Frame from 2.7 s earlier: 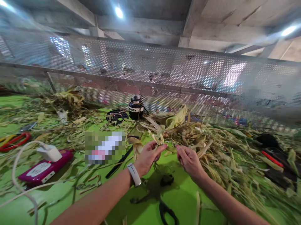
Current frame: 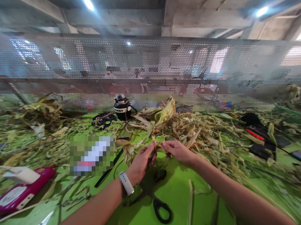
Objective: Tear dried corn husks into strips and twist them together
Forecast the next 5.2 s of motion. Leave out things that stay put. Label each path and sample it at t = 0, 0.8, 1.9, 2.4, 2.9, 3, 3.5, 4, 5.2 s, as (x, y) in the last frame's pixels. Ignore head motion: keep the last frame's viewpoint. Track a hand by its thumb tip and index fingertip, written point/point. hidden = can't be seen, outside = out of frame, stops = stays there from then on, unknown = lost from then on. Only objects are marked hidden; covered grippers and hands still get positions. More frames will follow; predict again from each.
twisted corn husk strips: (157, 144) (158, 144) (157, 147) (157, 149) (157, 147) (155, 146) (160, 155) (164, 153) (160, 146)
left hand: (157, 143)/(157, 152) (158, 146)/(158, 144) unknown
right hand: (161, 145)/(167, 156) (156, 156)/(160, 155) (159, 158)/(163, 163) (160, 141)/(161, 151) (161, 140)/(164, 151) (158, 147)/(164, 157) (164, 146)/(162, 145) (161, 140)/(161, 144) (163, 144)/(167, 147)

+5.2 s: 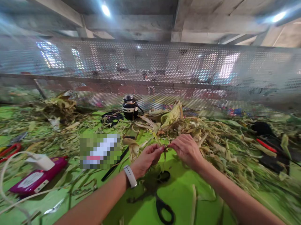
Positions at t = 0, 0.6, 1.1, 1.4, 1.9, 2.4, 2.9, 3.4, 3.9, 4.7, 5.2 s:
twisted corn husk strips: (166, 148) (163, 149) (166, 153) (168, 153) (163, 147) (168, 143) (167, 143) (165, 142) (160, 146) (160, 147) (162, 145)
left hand: (165, 148)/(160, 155) (162, 149)/(162, 149) (164, 156)/(166, 153) (164, 157)/(165, 153) (165, 151)/(166, 149) (166, 152)/(165, 149) (163, 146)/(163, 145) (163, 149)/(159, 142) (165, 149)/(161, 148) (163, 151)/(161, 147) (161, 145)/(159, 145)
right hand: (168, 146)/(172, 150) (166, 149)/(166, 158) (171, 154)/(174, 160) (173, 151)/(176, 156) (168, 154)/(164, 145) (172, 140)/(173, 145) (173, 139)/(174, 143) (171, 142)/(172, 145) (167, 153)/(163, 153) (165, 156)/(161, 155) (170, 148)/(169, 147)

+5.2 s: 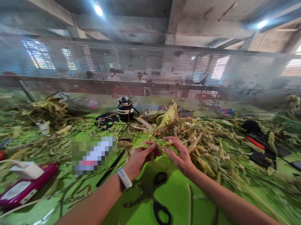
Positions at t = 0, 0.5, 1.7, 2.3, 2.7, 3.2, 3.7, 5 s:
left hand: (157, 146)/(155, 146) (159, 148)/(156, 143) (158, 152)/(158, 142) (158, 145)/(159, 150) (161, 147)/(161, 149) (159, 148)/(158, 145) (155, 151)/(155, 151) (159, 146)/(157, 146)
right hand: (166, 149)/(165, 148) (162, 160)/(156, 159) (166, 143)/(168, 147) (166, 146)/(165, 149) (162, 151)/(161, 152) (162, 147)/(164, 149) (164, 155)/(159, 154) (161, 152)/(162, 156)

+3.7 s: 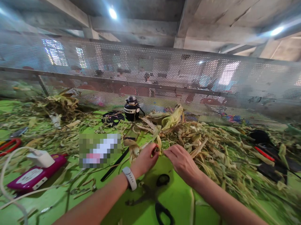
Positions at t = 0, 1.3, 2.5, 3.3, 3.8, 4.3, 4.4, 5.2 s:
twisted corn husk strips: (160, 149) (162, 147) (165, 149) (164, 147) (166, 148) stops
left hand: (159, 152)/(159, 152) (164, 147)/(162, 148) (165, 152)/(166, 151) (164, 147)/(158, 144) (167, 154)/(161, 150) (165, 153)/(159, 150) (165, 152)/(159, 149) (167, 155)/(162, 151)
right hand: (168, 157)/(163, 156) (165, 154)/(166, 158) (169, 149)/(168, 151) (166, 154)/(166, 148) (168, 148)/(166, 144) (167, 151)/(165, 152) (166, 151)/(167, 154) (168, 150)/(171, 153)

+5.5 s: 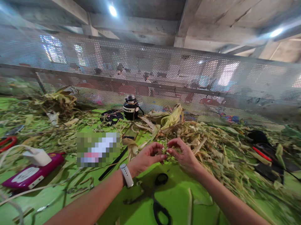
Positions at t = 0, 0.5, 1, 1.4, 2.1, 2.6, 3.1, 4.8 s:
twisted corn husk strips: (166, 151) (164, 150) (164, 147) (163, 148) (166, 147) (167, 150) (176, 167) (187, 174)
left hand: (168, 158)/(163, 150) (162, 148)/(164, 149) (161, 145)/(157, 151) (161, 145)/(159, 150) (163, 147)/(165, 150) (171, 156)/(170, 155) unknown
right hand: (167, 149)/(168, 146) (168, 146)/(173, 155) (173, 142)/(176, 153) (166, 148)/(169, 155) (171, 144)/(172, 151) (168, 150)/(167, 149) (179, 162)/(177, 166) (185, 157)/(189, 172)

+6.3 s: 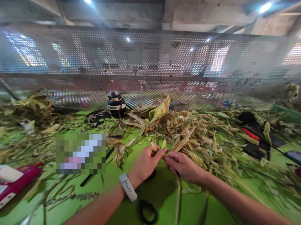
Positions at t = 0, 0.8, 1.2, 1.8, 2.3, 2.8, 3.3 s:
twisted corn husk strips: (164, 152) (168, 165) (170, 161) (168, 155) (169, 154) (165, 148) (162, 150)
left hand: (166, 150)/(163, 157) (178, 174)/(179, 176) (177, 163)/(168, 177) (171, 158)/(171, 168) (173, 158)/(168, 169) (167, 150)/(166, 145) (168, 149)/(169, 147)
right hand: (164, 158)/(170, 167) (168, 156)/(162, 153) (168, 153)/(167, 156) (171, 145)/(171, 155) (171, 145)/(180, 157) (161, 162)/(166, 169) (160, 168)/(167, 175)

